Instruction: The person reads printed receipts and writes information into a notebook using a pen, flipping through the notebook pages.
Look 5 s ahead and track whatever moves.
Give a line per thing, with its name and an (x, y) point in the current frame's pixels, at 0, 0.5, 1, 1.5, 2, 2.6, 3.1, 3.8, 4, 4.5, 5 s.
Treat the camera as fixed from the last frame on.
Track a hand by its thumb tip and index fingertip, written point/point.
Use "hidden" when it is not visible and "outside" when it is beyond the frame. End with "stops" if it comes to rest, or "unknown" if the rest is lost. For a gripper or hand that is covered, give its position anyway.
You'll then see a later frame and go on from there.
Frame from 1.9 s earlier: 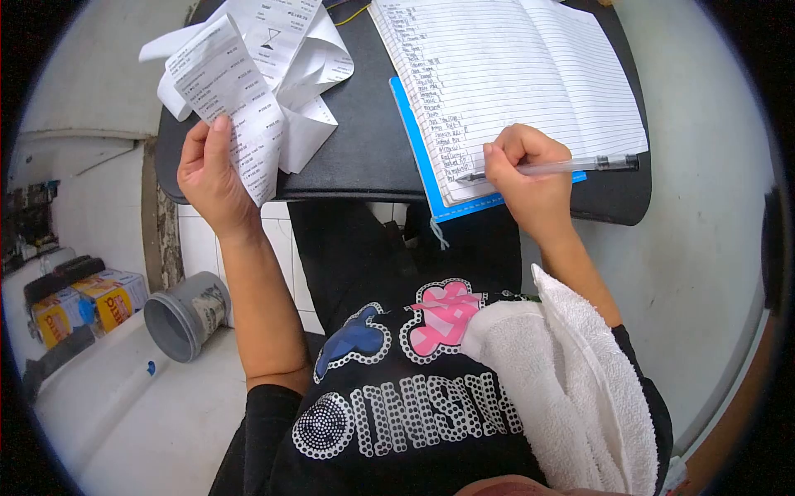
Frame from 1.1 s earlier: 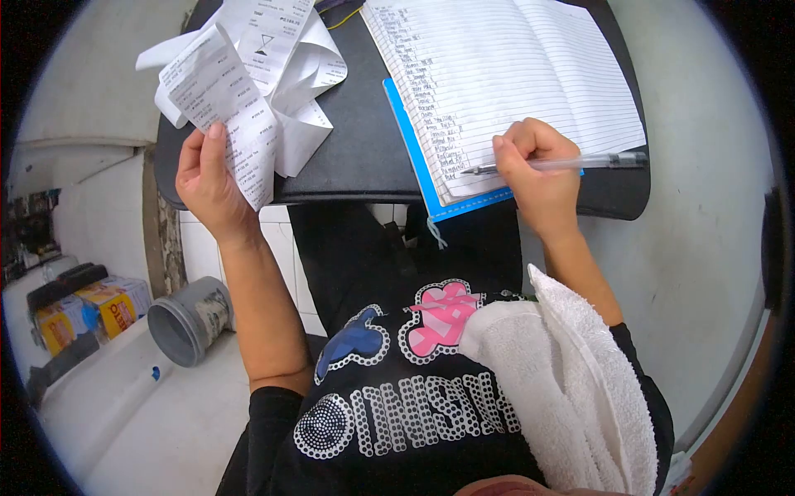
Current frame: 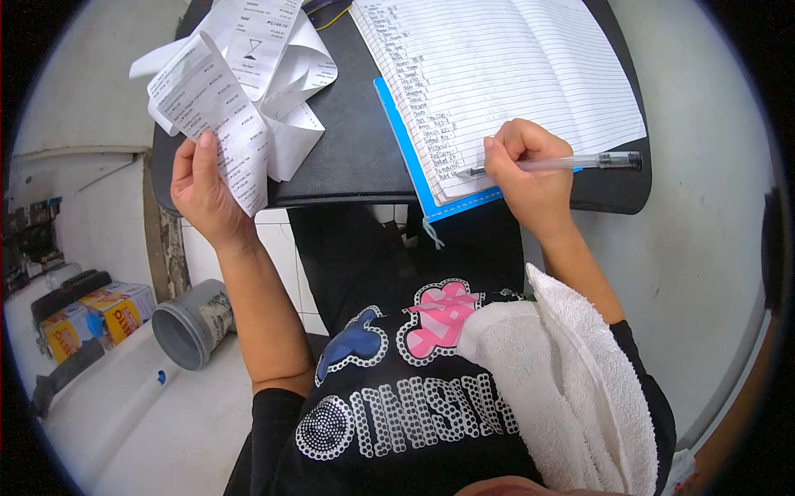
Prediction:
long white printed receipt: (234, 99) (233, 99) (233, 99) (233, 98) (233, 98) (239, 83) (222, 68) (219, 69) (218, 71) (219, 61) (278, 27)
clear pen with black cap: (550, 164) (553, 163) (552, 161) (556, 161) (562, 157) (595, 158) (637, 138) (636, 124) (637, 122) (661, 133) (725, 159)
lined notebook: (503, 87) (503, 87) (503, 87) (503, 87) (503, 87) (503, 87) (503, 87) (503, 87) (503, 87) (509, 70) (556, 62)
right hand: (489, 143)/(512, 165) (490, 143)/(514, 167) (489, 144)/(508, 164) (491, 141)/(512, 162) (498, 138)/(517, 160) (562, 116)/(559, 123) (623, 130)/(651, 131) (622, 131)/(653, 123) (627, 126)/(654, 123) (648, 120)/(662, 131) (708, 114)/(716, 126)

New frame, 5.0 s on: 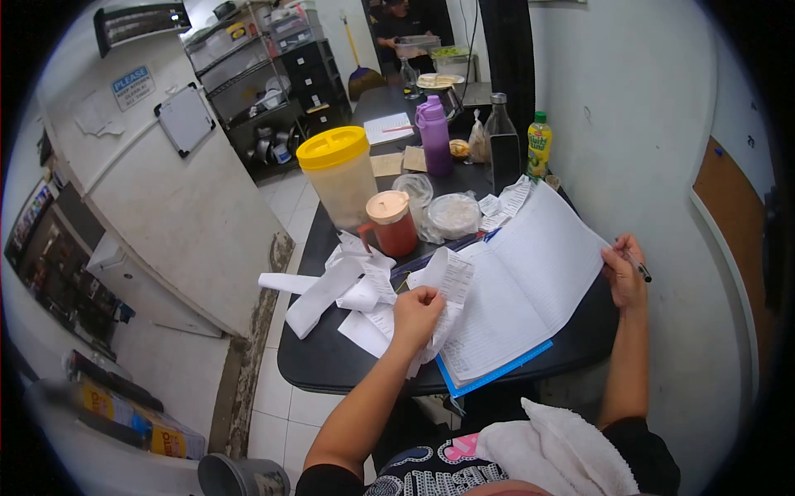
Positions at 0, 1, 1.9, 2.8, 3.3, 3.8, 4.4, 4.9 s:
long white printed receipt: (376, 298) (368, 304) (365, 300) (361, 300) (359, 300) (370, 301) (385, 291) (378, 298)
clear pen with black cap: (634, 263) (584, 311) (587, 304) (605, 302) (608, 299) (629, 291) (594, 307) (559, 321)
lined notebook: (515, 288) (498, 304) (496, 295) (500, 291) (501, 290) (510, 291) (502, 302) (503, 299)
right hand: (607, 250)/(618, 250) (544, 294)/(567, 284) (550, 287)/(572, 274) (569, 278)/(588, 269) (575, 274)/(591, 265) (608, 258)/(620, 257) (569, 306)/(592, 285) (541, 317)/(549, 302)

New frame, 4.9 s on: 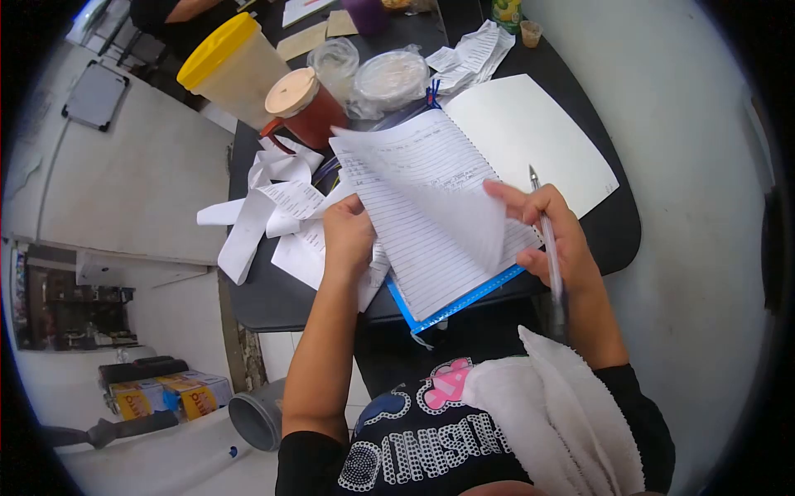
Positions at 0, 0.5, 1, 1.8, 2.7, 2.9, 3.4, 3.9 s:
clear pen with black cap: (551, 254) (561, 223) (408, 282) stops
right hand: (521, 248)/(537, 216) (539, 210)/(558, 164) (393, 301)/(399, 266) stops

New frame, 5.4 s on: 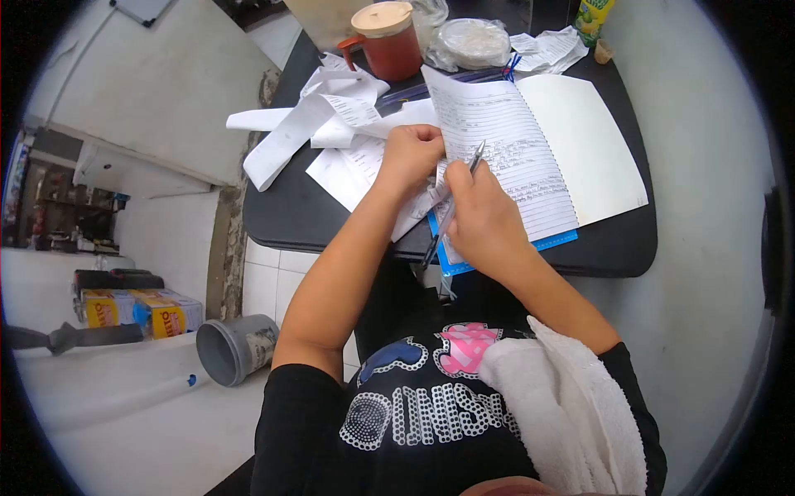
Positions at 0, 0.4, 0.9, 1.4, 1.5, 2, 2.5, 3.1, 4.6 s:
long white printed receipt: (347, 136) (373, 135) (378, 144) (340, 147) (337, 152) (327, 161) stops
clear pen with black cap: (452, 208) (644, 153) (527, 225) (489, 267) (492, 262) (509, 114) (489, 103) stops
lined notebook: (537, 156) (542, 158) (527, 169) stops
left hand: (450, 138)/(451, 142) (446, 142)/(448, 141) (435, 131)/(441, 131) (317, 143)/(331, 128) (309, 152)/(321, 138) (287, 174)/(295, 164) (295, 175)/(300, 170) stops
right hand: (457, 208)/(461, 180) (629, 145)/(640, 128) (516, 211)/(511, 184) (472, 272)/(468, 256) (471, 272)/(468, 256) (473, 100)/(470, 124) (447, 102)/(465, 116) (450, 111)/(468, 123) (454, 111)/(475, 124)

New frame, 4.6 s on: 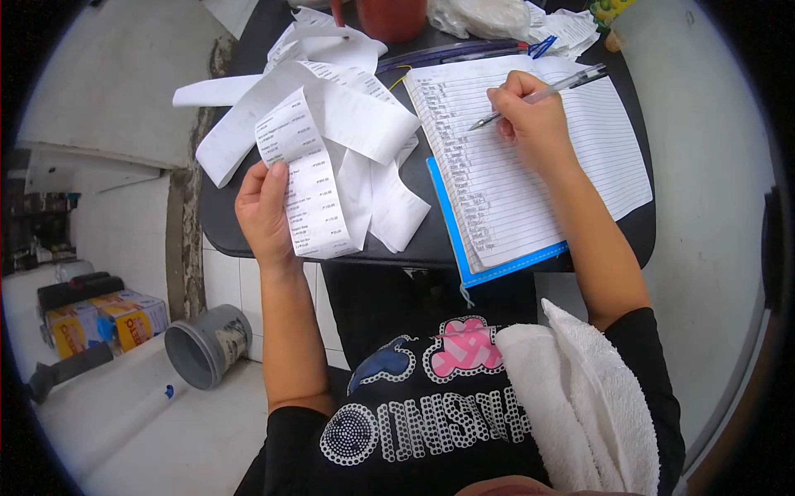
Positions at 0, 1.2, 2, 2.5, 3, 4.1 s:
clear pen with black cap: (539, 95) (558, 123) (548, 151) (562, 145) (556, 227) (538, 105)
right hand: (491, 92)/(516, 112) (508, 120)/(528, 142) (497, 151)/(517, 170) (509, 141)/(527, 163) (498, 234)/(524, 248) (490, 105)/(511, 123)

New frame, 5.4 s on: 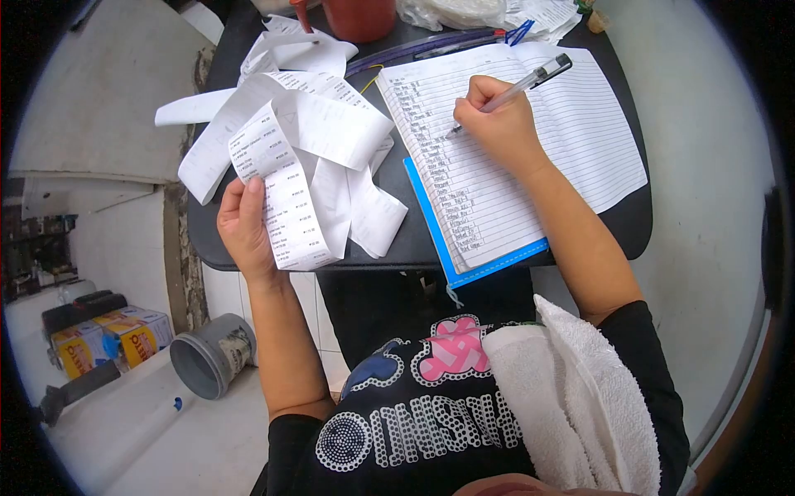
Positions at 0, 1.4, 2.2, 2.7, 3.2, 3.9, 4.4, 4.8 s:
long white printed receipt: hidden (267, 171) (262, 175) (289, 176) (285, 174) (292, 173) stops
clear pen with black cap: (511, 93) (441, 214) (427, 203) (572, 154) (574, 136) (531, 129) (525, 131) (525, 131)
right hand: (461, 107)/(484, 117) (341, 201)/(377, 159) (320, 194)/(360, 155) (533, 83)/(456, 83) (535, 103)/(523, 127) (474, 127)/(496, 147) (468, 131)/(490, 146) (469, 135)/(492, 148)

